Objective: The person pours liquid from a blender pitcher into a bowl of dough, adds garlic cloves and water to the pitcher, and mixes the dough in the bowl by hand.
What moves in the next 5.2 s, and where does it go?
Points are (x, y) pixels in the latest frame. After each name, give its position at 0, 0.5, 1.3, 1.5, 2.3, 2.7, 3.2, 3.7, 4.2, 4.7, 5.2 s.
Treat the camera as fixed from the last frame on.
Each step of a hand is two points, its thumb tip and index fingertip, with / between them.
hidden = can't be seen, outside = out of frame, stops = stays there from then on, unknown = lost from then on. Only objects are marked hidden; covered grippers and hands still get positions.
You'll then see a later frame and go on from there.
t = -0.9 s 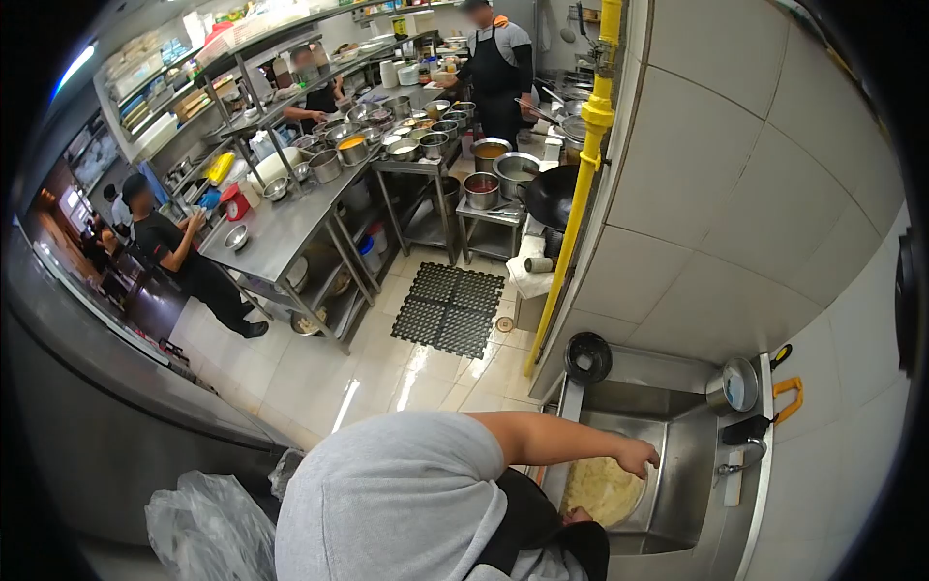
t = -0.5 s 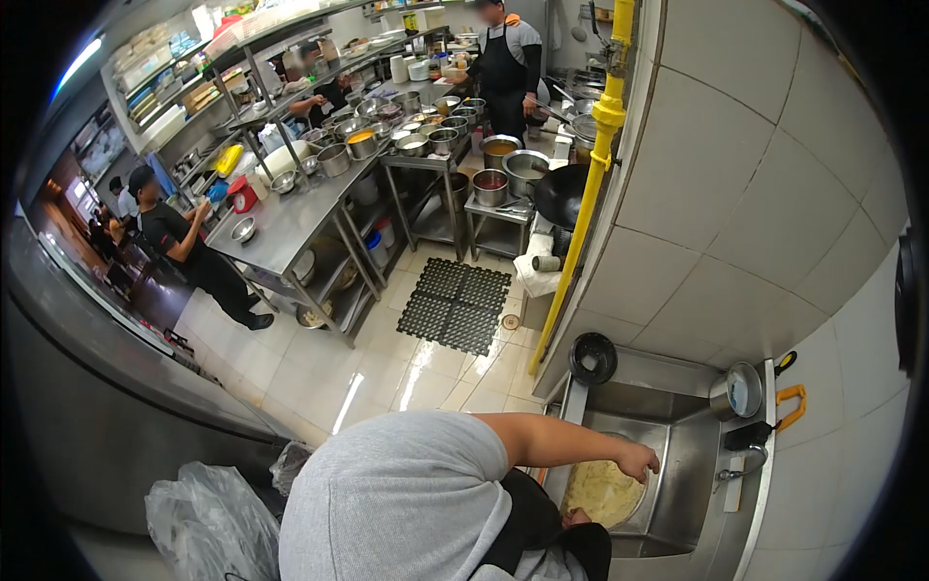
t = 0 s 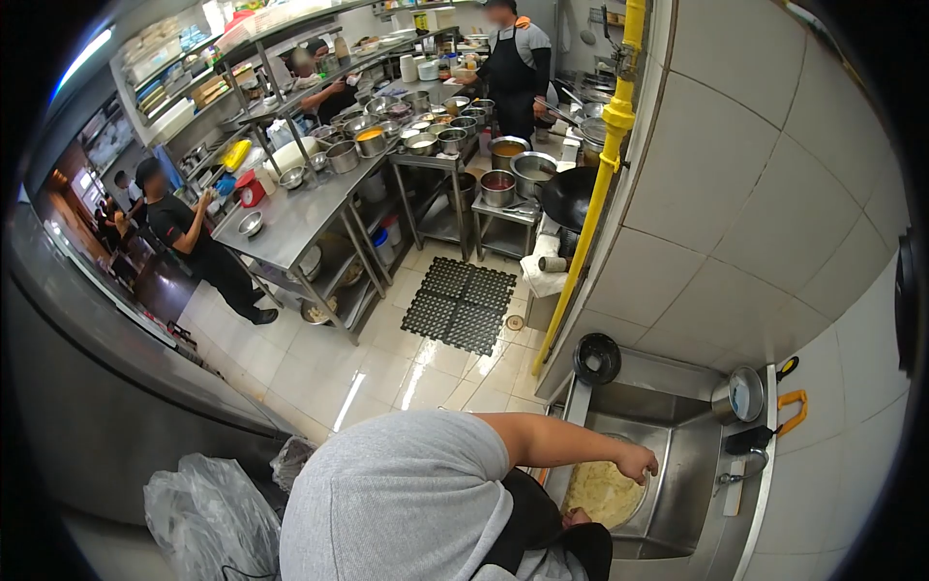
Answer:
left hand: (639, 487)/(653, 476) (636, 485)/(649, 474) (635, 489)/(648, 478) (633, 488)/(646, 477) (634, 487)/(647, 477) (633, 489)/(646, 479) (631, 488)/(643, 479) (631, 490)/(644, 480) (629, 485)/(640, 478) (639, 481)/(649, 473) (639, 455)/(652, 446)

